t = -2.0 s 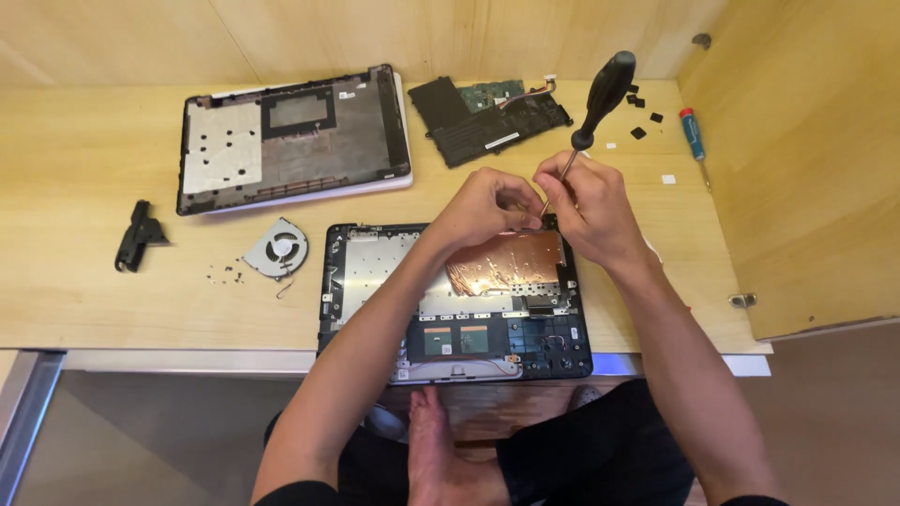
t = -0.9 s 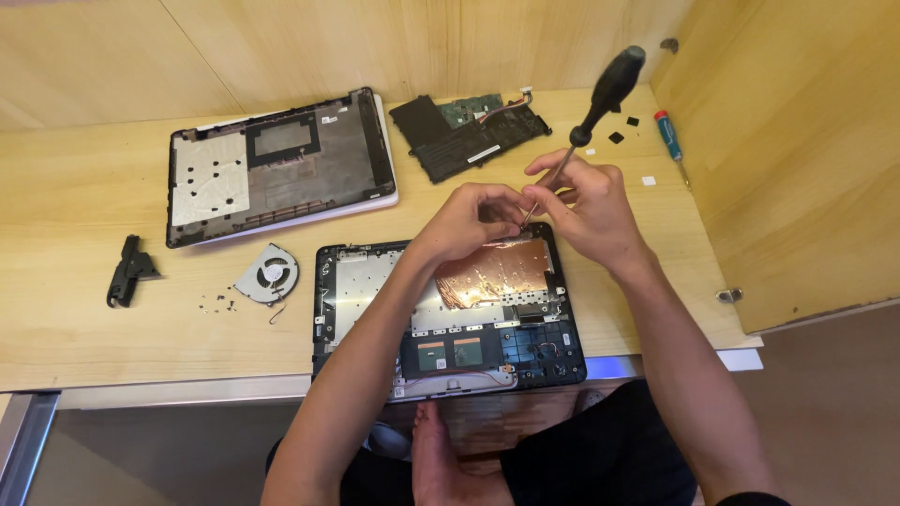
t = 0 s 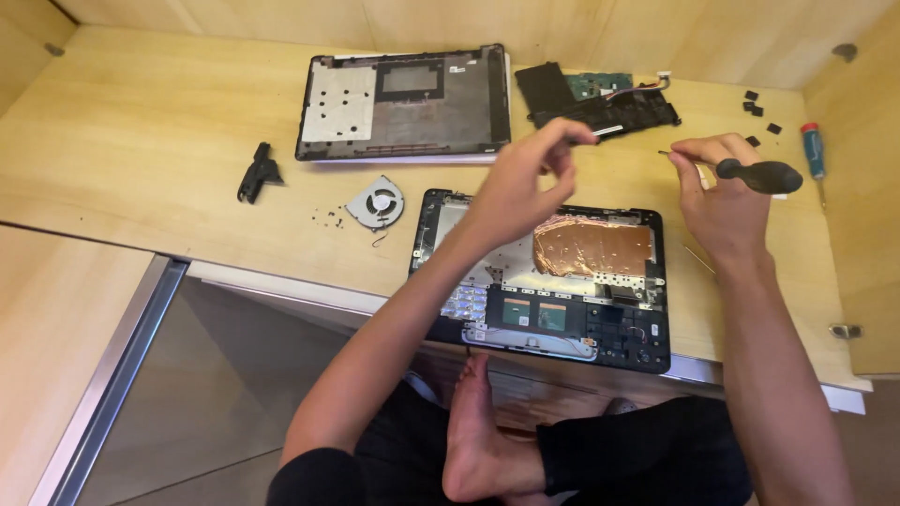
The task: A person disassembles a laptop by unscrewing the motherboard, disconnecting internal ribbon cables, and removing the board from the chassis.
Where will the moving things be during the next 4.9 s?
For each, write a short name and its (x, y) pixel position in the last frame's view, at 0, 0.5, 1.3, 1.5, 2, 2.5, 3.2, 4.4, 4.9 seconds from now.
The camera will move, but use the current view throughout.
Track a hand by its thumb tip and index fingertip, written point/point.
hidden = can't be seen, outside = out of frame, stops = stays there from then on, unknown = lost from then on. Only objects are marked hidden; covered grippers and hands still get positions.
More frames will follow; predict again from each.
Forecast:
large black-handled screwdriver: (731, 169) (706, 179) (744, 147) (702, 116) (561, 128) (555, 141) (556, 140) (517, 143) (537, 144)
open laptop chassis with copper foil: (541, 278) (541, 278) (562, 280) (580, 282) (589, 282) stops
left hand: (564, 172)/(585, 145) (308, 226)/(310, 211) (479, 324)/(446, 277) (509, 340)/(470, 288) (520, 204)/(526, 195) (520, 202)/(528, 200) (520, 205)/(520, 202) (523, 211)/(513, 205) (523, 210)/(521, 197)
right hand: (677, 149)/(675, 149) (654, 165)/(648, 168) (652, 155)/(638, 166) (622, 147)/(604, 173) (514, 169)/(517, 183) (512, 173)/(517, 185) (511, 181)/(501, 161) (509, 190)/(513, 184) (519, 192)/(518, 191)

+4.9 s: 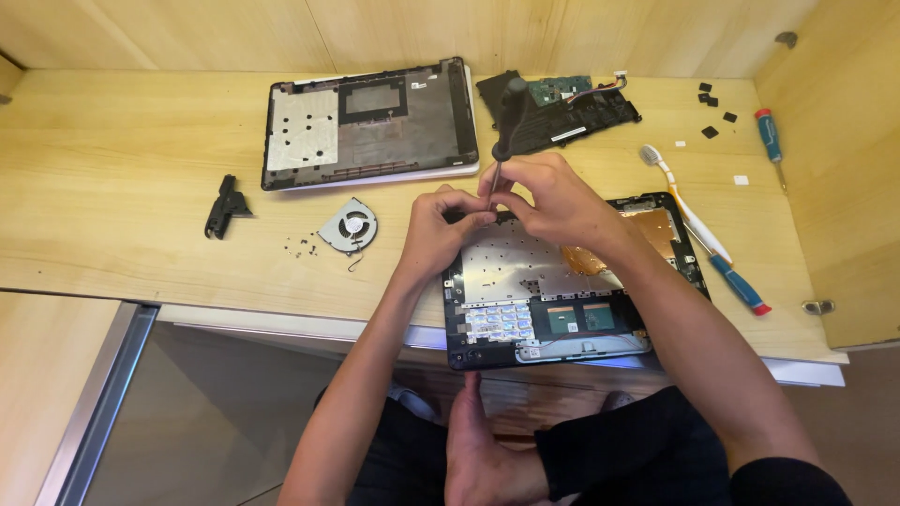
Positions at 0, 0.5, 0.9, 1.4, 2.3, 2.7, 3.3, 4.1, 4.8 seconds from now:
large black-handled screwdriver: (502, 149) (514, 134) (517, 156) (557, 129) (534, 153) (540, 147) (519, 154) (509, 147) (483, 141)
left hand: (497, 216)/(493, 203) (495, 219)/(495, 199) (493, 220)/(489, 187) (480, 213)/(488, 184) (297, 259)/(302, 231) (302, 260)/(309, 235) (473, 216)/(478, 192) (479, 211)/(482, 196) (484, 213)/(472, 220)
right hand: (489, 199)/(488, 199) (490, 193)/(482, 190) (486, 198)/(487, 202) (495, 171)/(489, 179) (477, 180)/(484, 192) (478, 179)/(484, 195) (470, 191)/(476, 203) (466, 190)/(466, 197) (461, 211)/(436, 187)

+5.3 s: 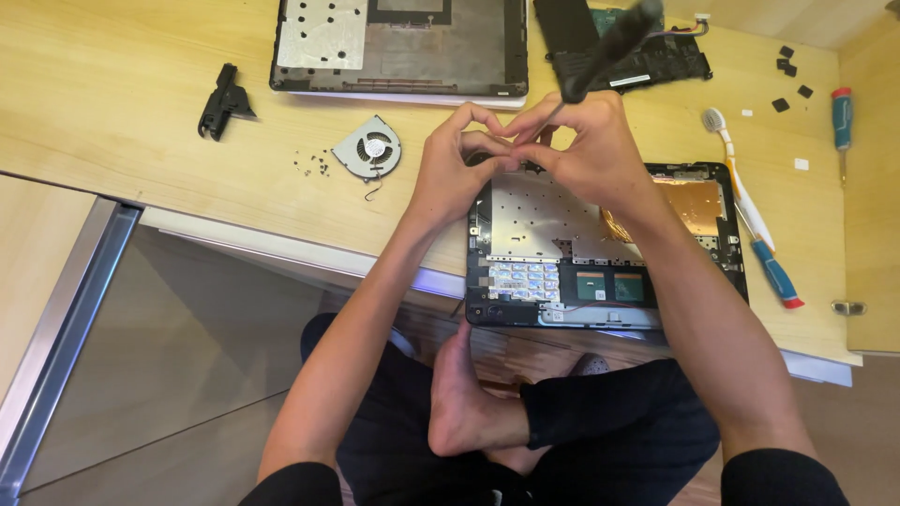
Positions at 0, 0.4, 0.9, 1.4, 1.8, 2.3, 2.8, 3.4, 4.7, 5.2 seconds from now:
large black-handled screwdriver: (574, 90) (561, 61) (577, 71) (594, 67) (644, 48) (639, 64) (617, 72) (586, 85) (579, 85) (541, 106)
left hand: (516, 163)/(498, 138) (520, 162)/(503, 120) (521, 156)/(512, 119) (531, 160)/(521, 129) (495, 144)/(509, 119) (503, 167)/(524, 130) (497, 163)/(520, 146) (501, 164)/(525, 151) (497, 171)/(516, 159) (489, 167)/(513, 152)
right hand: (504, 152)/(500, 132) (513, 131)/(510, 110) (517, 127)/(515, 109) (526, 129)/(520, 101) (547, 93)/(553, 87) (580, 77)/(581, 77) (567, 84)/(569, 82) (551, 93)/(551, 96) (546, 95)/(546, 100) (539, 108)/(550, 128)

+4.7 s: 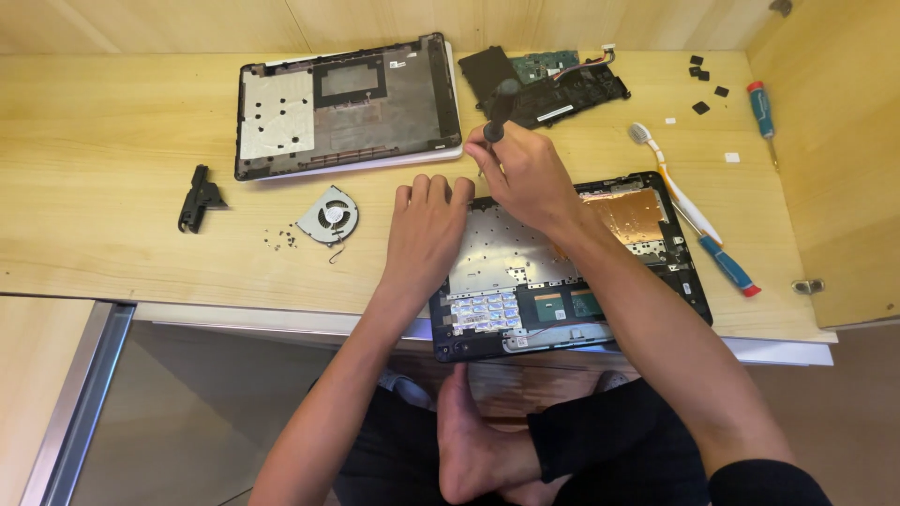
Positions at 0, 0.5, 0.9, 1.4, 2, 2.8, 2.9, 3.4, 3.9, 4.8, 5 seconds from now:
large black-handled screwdriver: (495, 129) (470, 152) (480, 144) (470, 151) (481, 147) (459, 122) (457, 127) (604, 82) (678, 139) (686, 142) (686, 142)
small teal screwdriver with red cap: (719, 254) (719, 254) (719, 254) (719, 254) (719, 254) (719, 254) (719, 254) (719, 254) (719, 254) (717, 249) (674, 234)
left hand: (449, 214)/(462, 200) (442, 211)/(460, 194) (450, 207)/(462, 192) (434, 207)/(459, 190) (446, 214)/(462, 183) (253, 243)/(245, 213) (247, 241)/(247, 218) (243, 232)/(219, 203) (381, 232)/(360, 189) (476, 233)/(481, 196) (557, 220)/(570, 186)
right hand: (468, 143)/(470, 147) (468, 154)/(483, 169) (465, 149)/(477, 161) (473, 148)/(487, 167) (468, 147)/(480, 163) (485, 134)/(487, 132) (488, 137)/(489, 138) (633, 101)/(633, 102) (706, 167)/(701, 160) (720, 266)/(709, 234) (677, 244)/(667, 224)

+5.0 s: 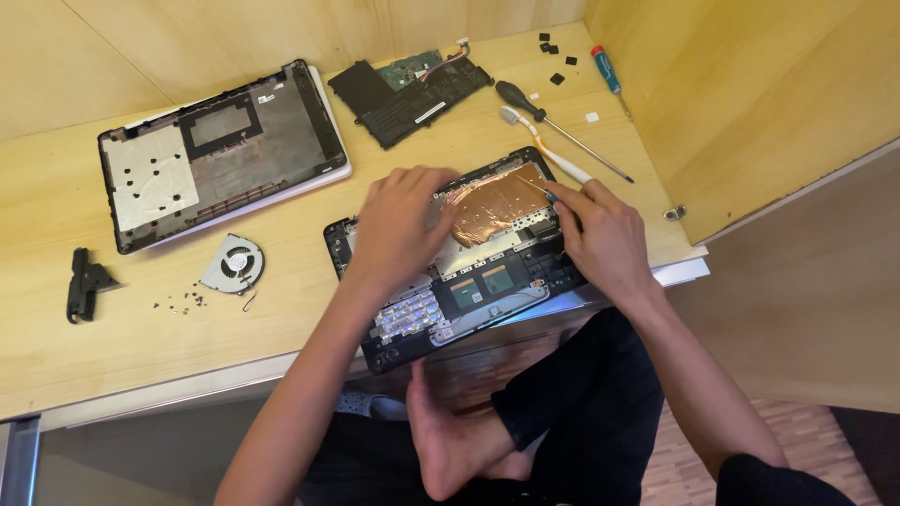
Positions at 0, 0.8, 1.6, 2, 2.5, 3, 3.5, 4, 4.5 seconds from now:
small teal screwdriver with red cap: (553, 198) (526, 211) (534, 158) (531, 167) (510, 147) (550, 173) (427, 252) (378, 251) (366, 254)
left hand: (451, 212)/(454, 178) (502, 175)/(502, 164) (503, 170)/(494, 167) (505, 168)/(493, 168) (504, 156)/(489, 176) (501, 183)/(501, 159) (355, 289)/(339, 245) (373, 268)/(337, 217) (377, 254)/(361, 220)
right hand: (559, 206)/(547, 191) (545, 203)/(548, 217) (539, 167)/(547, 173) (538, 172)/(544, 183) (534, 128)/(533, 134) (554, 172)/(548, 173) (430, 244)/(410, 233) (411, 259)/(393, 246) (404, 260)/(384, 245)

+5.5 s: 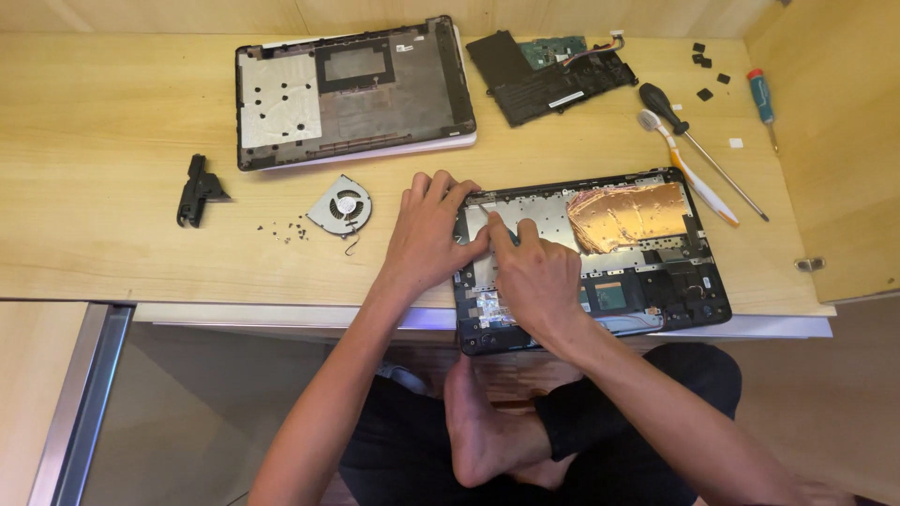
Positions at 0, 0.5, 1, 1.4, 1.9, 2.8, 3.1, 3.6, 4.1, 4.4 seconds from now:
small teal screwdriver with red cap: (503, 228) (496, 218) (489, 209) (508, 218) (481, 186) (499, 211) (501, 209) hidden hidden hidden
left hand: (489, 233)/(478, 193) (481, 226)/(479, 192) (467, 203)/(476, 188) (469, 202)/(478, 188) (469, 203)/(473, 190) (468, 201)/(474, 187) stops
right hand: (518, 244)/(493, 218) (500, 213)/(491, 213) (516, 225)/(500, 225) (519, 235)/(493, 216) (491, 172)/(497, 167) (519, 234)/(493, 208) (515, 228)/(488, 206) (488, 170)/(484, 165) (486, 179)/(481, 169) (493, 181)/(486, 179)

